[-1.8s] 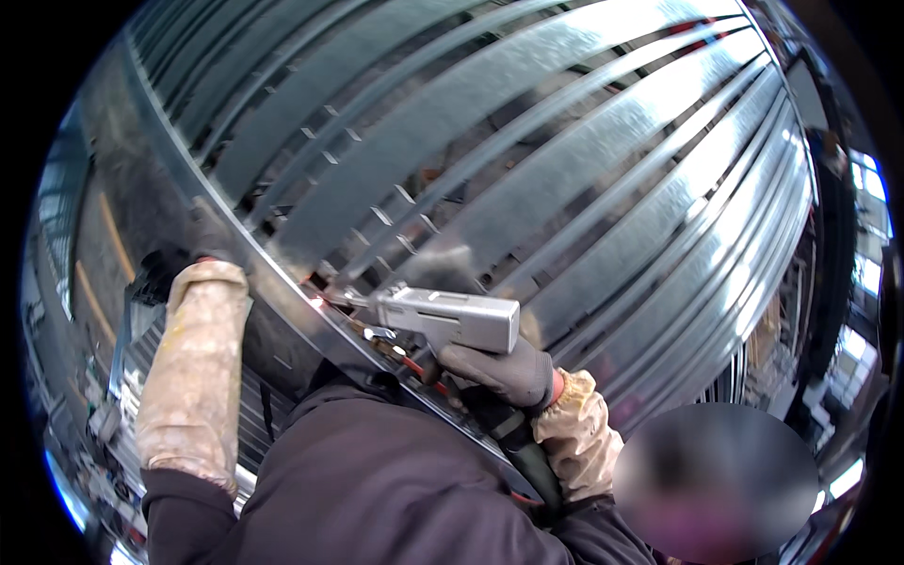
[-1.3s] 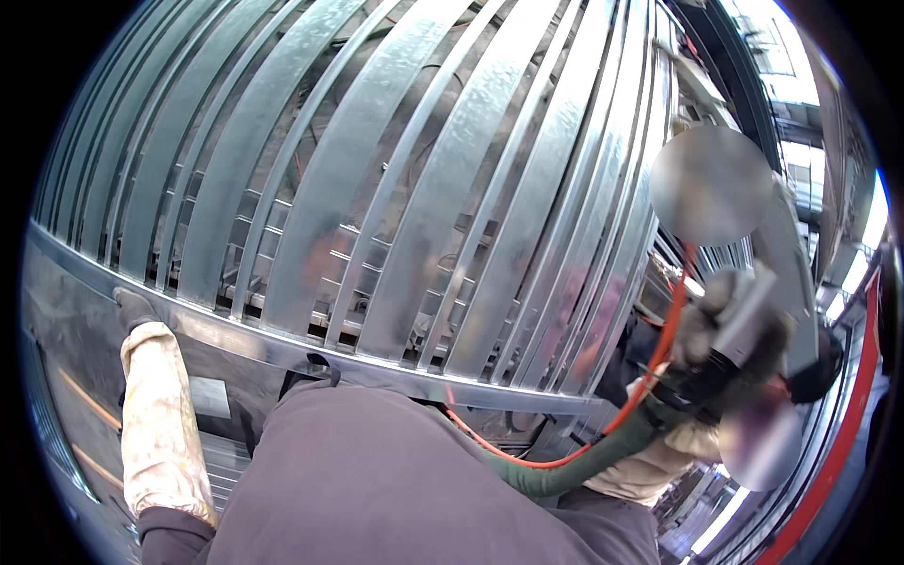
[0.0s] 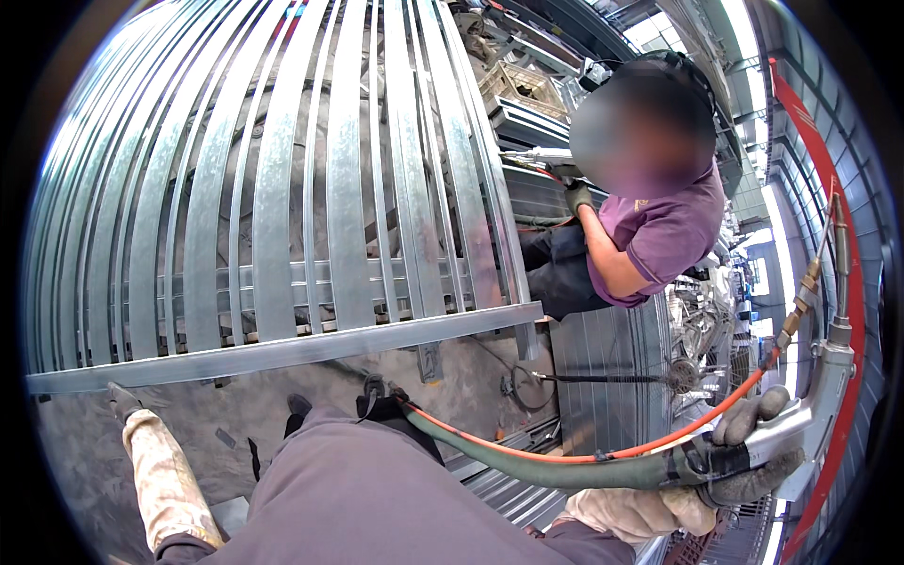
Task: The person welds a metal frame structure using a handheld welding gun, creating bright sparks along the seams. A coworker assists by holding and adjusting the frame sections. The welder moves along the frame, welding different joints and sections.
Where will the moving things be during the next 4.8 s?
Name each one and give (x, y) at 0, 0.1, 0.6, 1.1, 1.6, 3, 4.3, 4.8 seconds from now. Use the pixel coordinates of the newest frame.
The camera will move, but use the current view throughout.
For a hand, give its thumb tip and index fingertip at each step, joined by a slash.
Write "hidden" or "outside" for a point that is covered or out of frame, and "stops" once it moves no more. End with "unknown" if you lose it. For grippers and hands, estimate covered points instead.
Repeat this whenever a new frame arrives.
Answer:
silver handheld welding gun with hose: (823, 403) (812, 372) (718, 268) (746, 259) (839, 269) (236, 247) (219, 283) (219, 282)
left hand: (108, 379)/(114, 401) (115, 385)/(119, 404) (174, 413)/(171, 425) (190, 388)/(189, 397) (197, 377)/(196, 393) (231, 384)/(235, 397) (232, 375)/(238, 387) (232, 374)/(239, 385)
right hand: (797, 445)/(771, 394) (790, 417)/(759, 368) (711, 296)/(686, 269) (741, 294)/(716, 258) (829, 303)/(799, 257) (245, 246)/(250, 265) (227, 289)/(228, 300) (227, 288)/(230, 300)

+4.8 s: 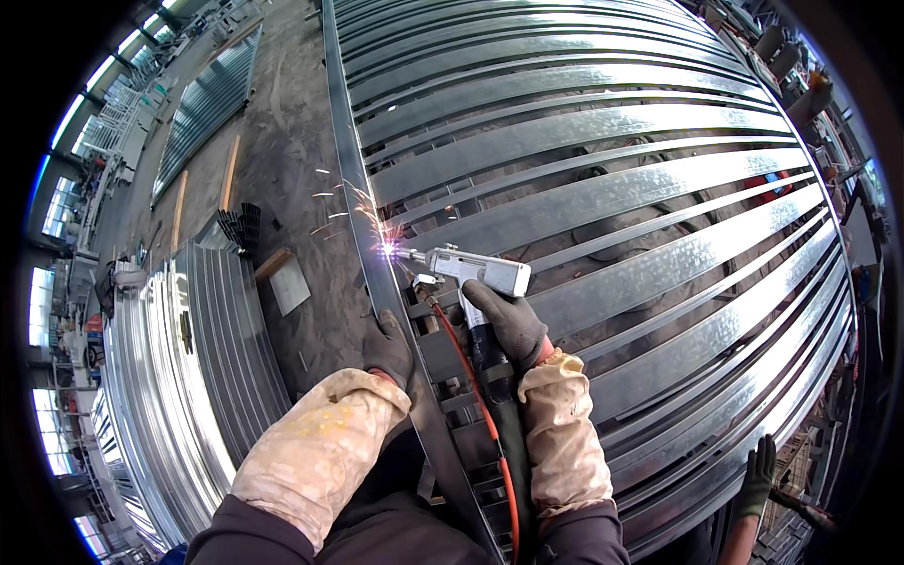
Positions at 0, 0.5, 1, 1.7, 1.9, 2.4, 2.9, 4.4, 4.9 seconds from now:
silver handheld welding gun with hose: (475, 274) (478, 276) (477, 277) (478, 282) (479, 284) (481, 290) (483, 294) (491, 309) (493, 313)
right hand: (469, 288)/(460, 293) (470, 291)/(461, 296) (472, 293)/(462, 295) (475, 297)/(465, 300) (476, 299)/(465, 299) (478, 303)/(467, 309) (479, 312)/(469, 317) (485, 327)/(475, 335) (488, 332)/(478, 331)

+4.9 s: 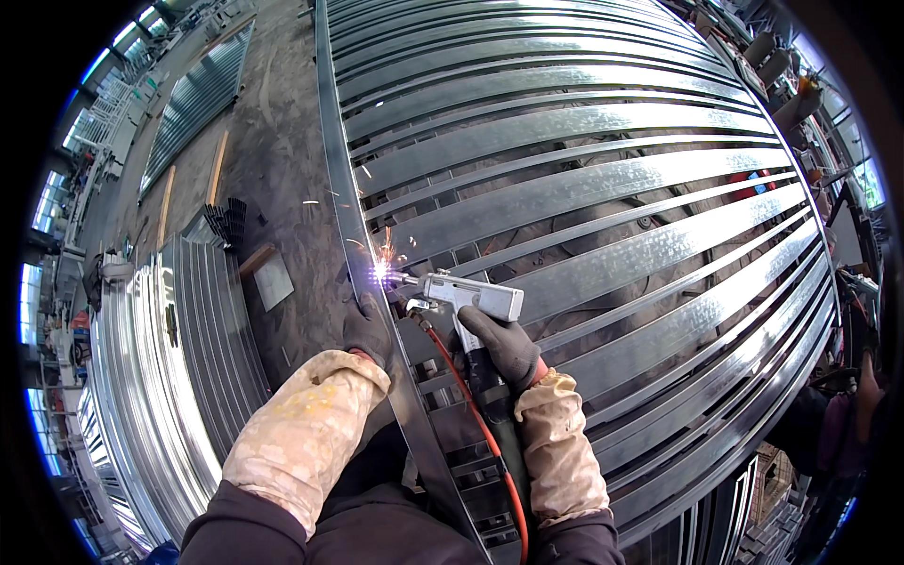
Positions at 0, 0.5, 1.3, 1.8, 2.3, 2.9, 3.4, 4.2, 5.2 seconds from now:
silver handheld welding gun with hose: (469, 297) (473, 302) (480, 317) (480, 318) (480, 320) (483, 327) (484, 329) (482, 330) (675, 364)
left hand: (366, 293)/(365, 296) (367, 291)/(370, 298) (366, 292)/(366, 298) (365, 292)/(368, 298) (366, 289)/(368, 299) (366, 291)/(368, 292) (367, 288)/(362, 292) (367, 287)/(358, 294) (351, 276)/(348, 288)
right hand: (464, 314)/(455, 314) (469, 317)/(459, 314) (477, 332)/(465, 342) (476, 335)/(465, 342) (479, 337)/(467, 349) (481, 344)/(469, 351) (482, 343)/(466, 361) (474, 345)/(463, 357) (681, 379)/(647, 379)

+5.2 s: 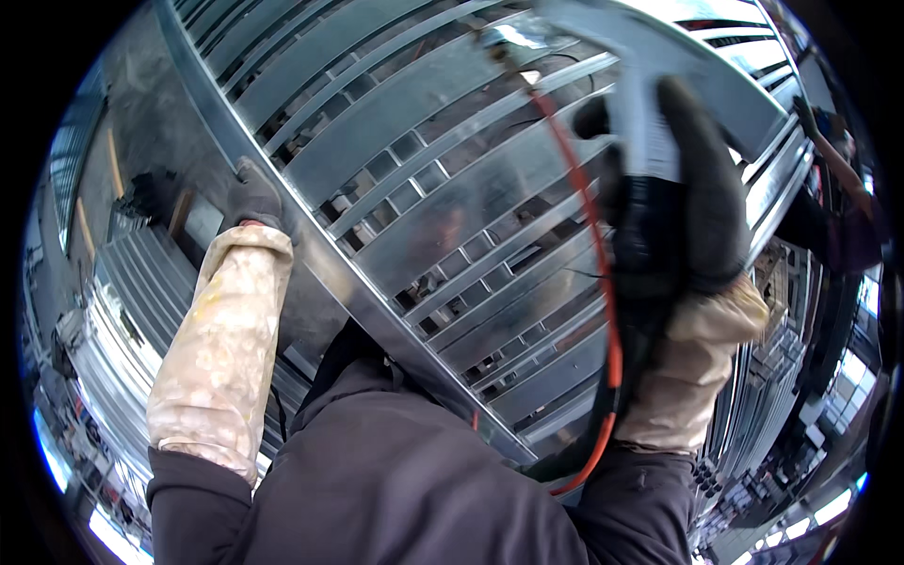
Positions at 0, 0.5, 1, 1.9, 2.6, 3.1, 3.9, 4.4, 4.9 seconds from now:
silver handheld welding gun with hose: (653, 78) outside outside outside (630, 444) (600, 427) (582, 420) stops
left hand: (240, 159)/(247, 175) (245, 129)/(253, 148) (266, 114)/(244, 135) (590, 557)/(624, 525) (630, 491)/(632, 484) (623, 474)/(632, 463) (610, 470)/(606, 461) (603, 461)/(602, 457) (616, 467)/(609, 457)
right hand: (672, 93)/(616, 111) outside outside outside (626, 458)/(611, 453) (602, 442)/(587, 434) (581, 437)/(568, 428) (582, 430)/(572, 432) (587, 433)/(575, 432)

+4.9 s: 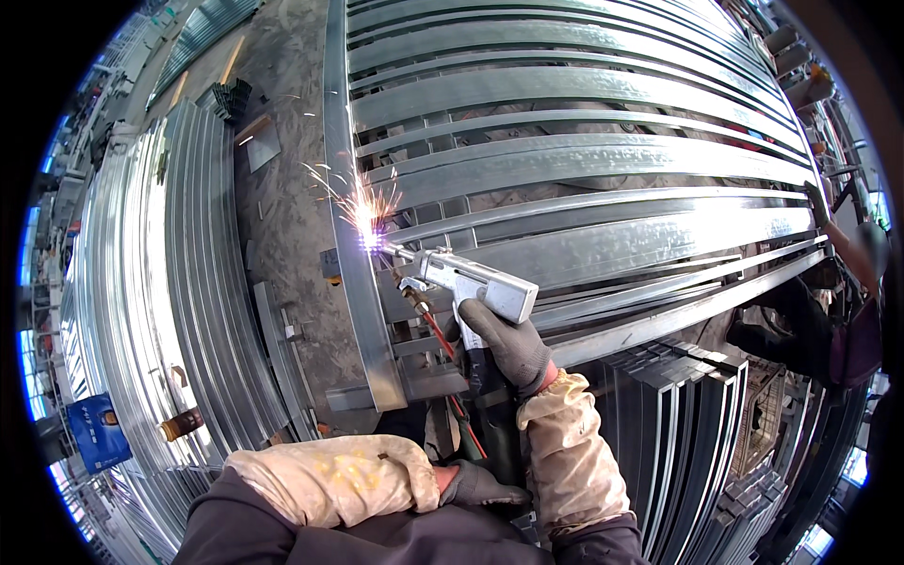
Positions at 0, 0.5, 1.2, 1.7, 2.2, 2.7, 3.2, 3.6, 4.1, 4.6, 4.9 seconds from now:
silver handheld welding gun with hose: (475, 285) (476, 291) (478, 297) (471, 300) (444, 300) (486, 322) (486, 321) (484, 322) (483, 323) (482, 330) (484, 336)
left hand: (517, 500)/(514, 496) (510, 505)/(528, 496) (511, 507)/(520, 501) (524, 508)/(528, 502) (525, 516)/(528, 511) (546, 519)/(551, 518) (512, 515)/(536, 508) (519, 514)/(526, 508) (523, 518)/(530, 512) stops
right hand: (469, 303)/(457, 312) (466, 311)/(456, 322) (468, 318)/(458, 329) (452, 325)/(444, 320) (426, 334)/(429, 304) (464, 355)/(457, 337) (482, 341)/(470, 351) (477, 342)/(467, 348) (477, 344)/(466, 354) (475, 349)/(466, 367) (475, 355)/(464, 370)

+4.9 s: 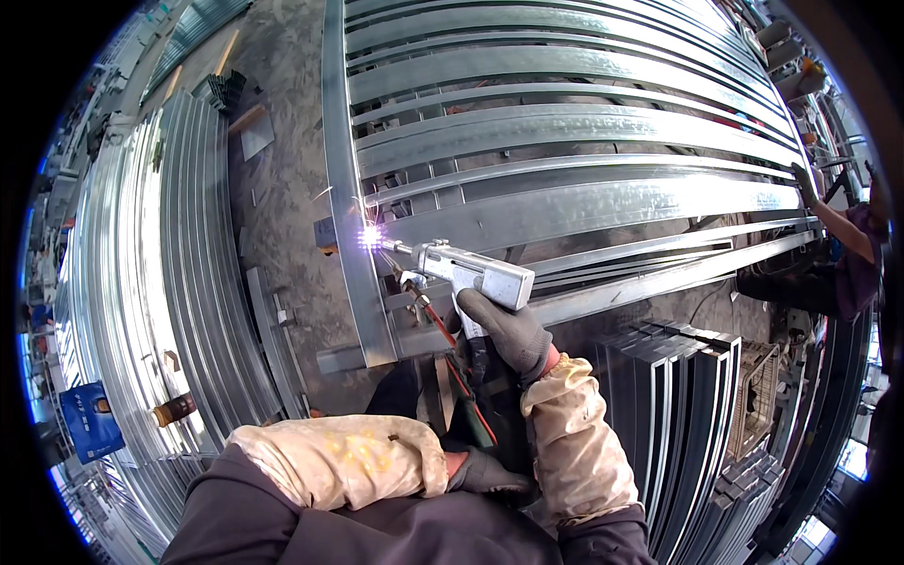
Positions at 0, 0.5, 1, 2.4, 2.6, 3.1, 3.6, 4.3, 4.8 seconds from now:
silver handheld welding gun with hose: (472, 277) (472, 284) (473, 289) (478, 310) (479, 313) (479, 320) (481, 326) (495, 349) (491, 352)
left hand: (516, 489)/(528, 483) (529, 488)/(528, 490) (527, 495)/(531, 491) (527, 504)/(527, 502) (529, 508)/(531, 502) (523, 515)/(532, 506) (528, 514)/(533, 511) (531, 516)/(537, 520) (525, 514)/(525, 514)
right hand: (463, 294)/(453, 313) (465, 304)/(456, 321) (466, 308)/(455, 321) (465, 335)/(459, 335) (466, 337)/(459, 339) (471, 339)/(461, 349) (471, 349)/(462, 361) (485, 374)/(475, 366) (485, 374)/(475, 381)

